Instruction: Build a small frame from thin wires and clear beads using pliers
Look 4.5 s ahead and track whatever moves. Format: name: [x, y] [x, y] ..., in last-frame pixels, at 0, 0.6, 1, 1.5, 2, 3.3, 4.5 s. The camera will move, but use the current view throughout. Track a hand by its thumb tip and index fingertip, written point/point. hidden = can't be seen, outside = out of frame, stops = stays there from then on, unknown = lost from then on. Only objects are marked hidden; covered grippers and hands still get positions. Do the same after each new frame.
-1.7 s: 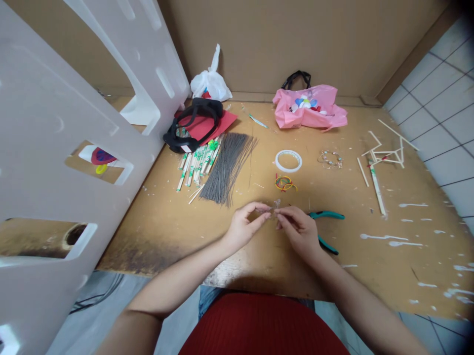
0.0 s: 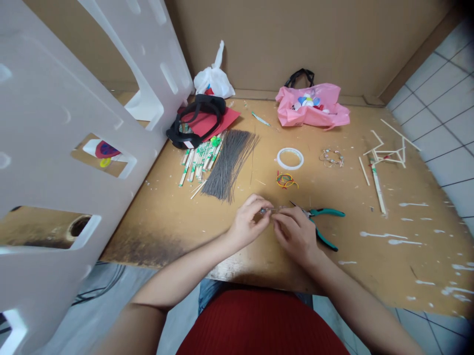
beaded wire frame: [272, 212] [273, 216] [274, 218] [275, 218] [276, 221] [265, 208] [263, 209]
teal-handled pliers: [314, 216] [314, 216] [314, 216] [314, 216] [314, 216] [321, 222] [289, 228]
left hand: [268, 213]/[273, 211] [273, 217]/[280, 214] [272, 217]/[278, 215] [271, 215]/[272, 214] [275, 213]/[273, 212] [261, 205]/[262, 204] [264, 208]/[265, 204]
right hand: [277, 222]/[271, 219] [276, 218]/[277, 218] [278, 219]/[278, 221] [275, 221]/[278, 222] [276, 223]/[279, 222] [325, 238]/[313, 222] [297, 243]/[286, 238]

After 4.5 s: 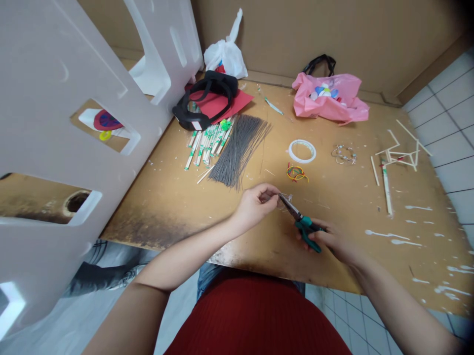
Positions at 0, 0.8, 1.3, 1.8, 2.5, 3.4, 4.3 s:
right hand: [308, 237]/[296, 231] [308, 235]/[298, 230] [307, 233]/[297, 226] [307, 232]/[297, 220] [308, 234]/[297, 223] [309, 236]/[297, 226] [312, 235]/[302, 221]

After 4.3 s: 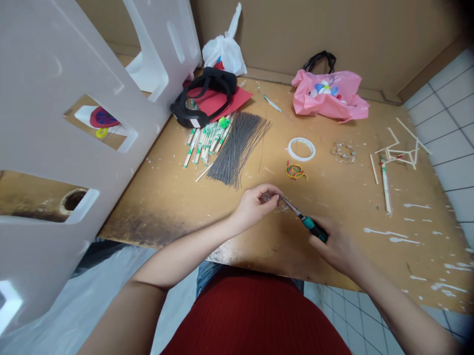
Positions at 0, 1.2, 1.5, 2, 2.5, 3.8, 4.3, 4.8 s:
beaded wire frame: [276, 201] [277, 198] [279, 200] [279, 199] [276, 198] [280, 196] [292, 204] [292, 200]
teal-handled pliers: [306, 221] [312, 224] [318, 222] [313, 224] [304, 220] [323, 210] [316, 201] [316, 199]
left hand: [280, 199]/[281, 197] [276, 189]/[276, 188] [273, 188]/[275, 186] [276, 187]/[276, 186] [280, 194]/[282, 190] [277, 196]/[281, 193] [276, 211]/[286, 211] [285, 215]/[288, 180]
right hand: [310, 234]/[301, 219] [319, 240]/[302, 232] [326, 242]/[309, 233] [318, 238]/[304, 231] [308, 234]/[301, 232] [323, 220]/[319, 207] [311, 208]/[314, 188] [303, 198]/[294, 183]

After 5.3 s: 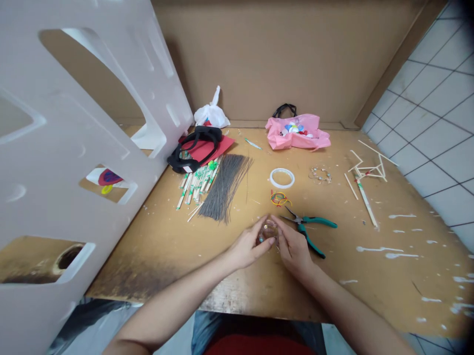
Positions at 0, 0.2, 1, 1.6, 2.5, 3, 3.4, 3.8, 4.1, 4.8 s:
beaded wire frame: [270, 233] [267, 234] [265, 234] [264, 241] [268, 236] [267, 242] [267, 241] [264, 242] [266, 241] [257, 234]
left hand: [272, 241]/[270, 216] [274, 243]/[270, 216] [261, 235]/[267, 221] [268, 234]/[268, 235] [266, 229]/[265, 227] [266, 242]/[268, 238] [265, 246]/[269, 238] [259, 243]/[265, 236] [266, 237]/[265, 228] [266, 226]/[261, 224]
right hand: [278, 235]/[270, 217] [275, 238]/[266, 220] [271, 235]/[262, 222] [270, 234]/[261, 227] [270, 233]/[267, 226] [269, 242]/[263, 225] [267, 242]/[262, 228] [266, 243]/[262, 229] [268, 237]/[265, 228] [267, 235]/[267, 220]

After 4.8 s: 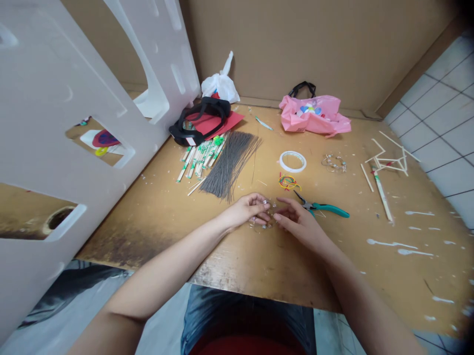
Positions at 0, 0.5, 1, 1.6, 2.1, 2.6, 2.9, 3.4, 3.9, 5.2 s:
beaded wire frame: [263, 214] [257, 207] [272, 215] [278, 211] [278, 212] [280, 210] [285, 212] [283, 212] [269, 228] [269, 228]
left hand: [275, 206]/[269, 205] [264, 197]/[270, 198] [272, 205]/[274, 205] [270, 207]/[272, 200] [272, 206]/[270, 198] [270, 204]/[271, 197] [275, 208]/[279, 202] [275, 211]/[274, 203] [261, 200]/[260, 205] [256, 185]/[258, 183]
right hand: [275, 216]/[275, 201] [279, 221]/[271, 201] [264, 236]/[277, 192] [271, 227]/[276, 200] [273, 223]/[277, 202] [273, 226]/[283, 188] [270, 226]/[284, 189] [267, 223]/[277, 198] [276, 215]/[276, 205] [286, 181]/[285, 182]

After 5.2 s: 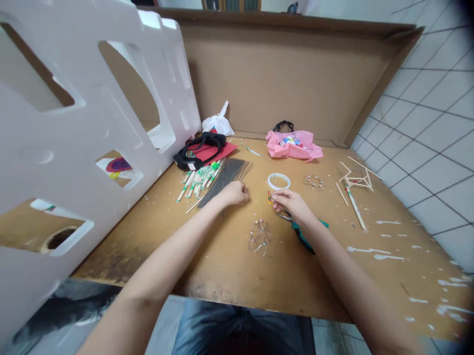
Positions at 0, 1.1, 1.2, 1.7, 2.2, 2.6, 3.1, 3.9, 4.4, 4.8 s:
teal-handled pliers: [298, 226] [298, 226] [298, 226] [298, 226] [298, 226] [295, 222] [298, 219] [285, 212] [283, 215] [284, 216]
single long thin wire: [247, 182] [251, 152] [256, 146] [263, 158] [262, 151] [248, 165] [255, 156] [268, 186] [273, 201] [272, 209]
left hand: [247, 202]/[248, 200] [260, 205]/[261, 203] [260, 204]/[261, 203] [264, 204]/[263, 206] [265, 200]/[263, 199] [260, 194]/[258, 194] [262, 197]/[260, 196] [268, 209]/[267, 209] [271, 220]/[272, 220] [271, 221]/[272, 222]
right hand: [271, 196]/[271, 198] [259, 217]/[259, 217] [260, 215]/[258, 215] [263, 210]/[261, 212] [264, 211]/[262, 211] [301, 238]/[300, 214] [308, 232]/[302, 215] [294, 227]/[278, 215] [293, 232]/[279, 220] [293, 232]/[279, 220]

